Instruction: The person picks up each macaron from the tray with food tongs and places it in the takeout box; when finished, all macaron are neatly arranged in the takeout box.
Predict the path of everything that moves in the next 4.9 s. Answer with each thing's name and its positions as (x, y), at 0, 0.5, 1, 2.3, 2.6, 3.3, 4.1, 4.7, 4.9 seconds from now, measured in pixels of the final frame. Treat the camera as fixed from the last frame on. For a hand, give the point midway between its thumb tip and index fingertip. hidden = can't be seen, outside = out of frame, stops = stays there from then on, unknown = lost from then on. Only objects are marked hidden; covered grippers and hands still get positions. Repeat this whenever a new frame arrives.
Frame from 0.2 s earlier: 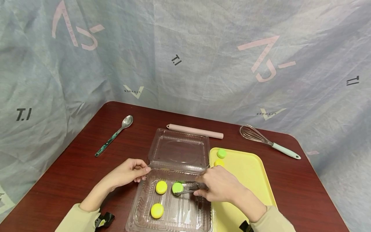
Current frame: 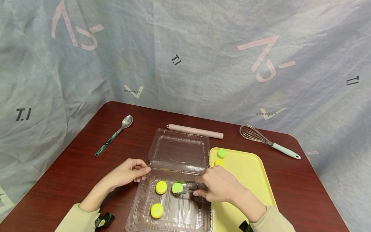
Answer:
metal food tongs: (194, 187) (194, 187) (194, 187) (206, 173) (216, 168) (231, 165) (243, 178) (245, 183) (245, 183)
right hand: (202, 192) (201, 192) (199, 191) (208, 175) (216, 170) (234, 168) (246, 180) (247, 185) (247, 187)

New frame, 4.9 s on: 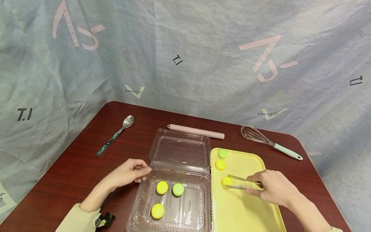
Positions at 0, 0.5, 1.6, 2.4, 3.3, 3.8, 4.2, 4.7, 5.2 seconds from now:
metal food tongs: (246, 184) (246, 184) (247, 178) (237, 171) (215, 182) (206, 190) (199, 199) (196, 205) (194, 207)
yellow macaron: (227, 182) (227, 182) (228, 176) (216, 168) (194, 182) (186, 192) (180, 202) (178, 208) (177, 211)
right hand: (248, 188) (247, 188) (250, 181) (239, 174) (217, 185) (209, 192) (204, 201) (204, 209) (202, 211)

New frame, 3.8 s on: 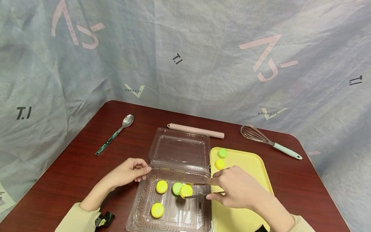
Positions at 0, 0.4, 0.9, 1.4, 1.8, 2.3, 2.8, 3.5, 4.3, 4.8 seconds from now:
metal food tongs: (206, 189) (199, 198) (196, 204) (194, 207) (193, 207) (194, 207) (197, 204) (209, 188) (226, 170) (232, 163)
yellow macaron: (186, 191) (180, 202) (178, 208) (177, 210) stops
right hand: (208, 191) (204, 200) (203, 208) (202, 210) (200, 211) (199, 211) (201, 206) (212, 191) (228, 172) (235, 166)

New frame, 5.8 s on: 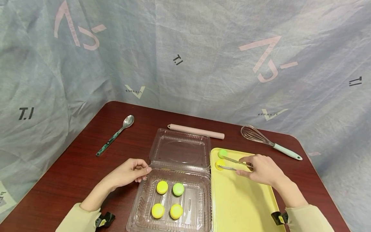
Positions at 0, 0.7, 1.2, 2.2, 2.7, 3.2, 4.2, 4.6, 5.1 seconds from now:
metal food tongs: (237, 166) (237, 167) (237, 166) (239, 166) (239, 165) (238, 165) (224, 177) (219, 183) (213, 187)
yellow macaron: (220, 165) (220, 165) (220, 165) (222, 163) (221, 162) (220, 162) (204, 176) (199, 181) (195, 188)
right hand: (240, 168) (239, 169) (239, 169) (242, 168) (242, 168) (241, 169) (227, 181) (222, 185) (218, 192)

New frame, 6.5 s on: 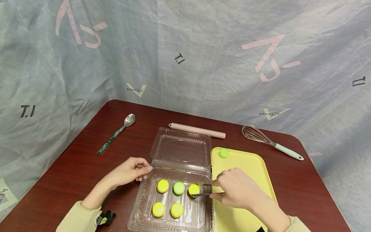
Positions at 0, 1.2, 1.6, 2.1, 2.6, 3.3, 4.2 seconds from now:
metal food tongs: (210, 189) (209, 189) (209, 189) (211, 187) (217, 178) (229, 163) (239, 156)
right hand: (214, 193) (214, 193) (212, 191) (213, 189) (219, 180) (231, 165) (241, 157)

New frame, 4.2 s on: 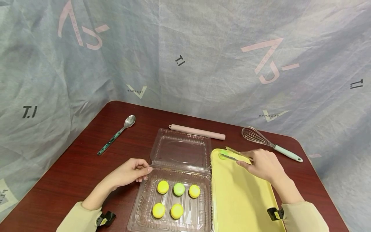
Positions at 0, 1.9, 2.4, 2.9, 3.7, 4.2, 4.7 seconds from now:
metal food tongs: (238, 157) (238, 156) (238, 155) (240, 155) (236, 157) (228, 163) (221, 173)
green macaron: (223, 155) (223, 154) (223, 155) (224, 153) (218, 155) (210, 160) (202, 172)
right hand: (241, 158) (239, 159) (238, 160) (240, 159) (237, 162) (232, 166) (224, 176)

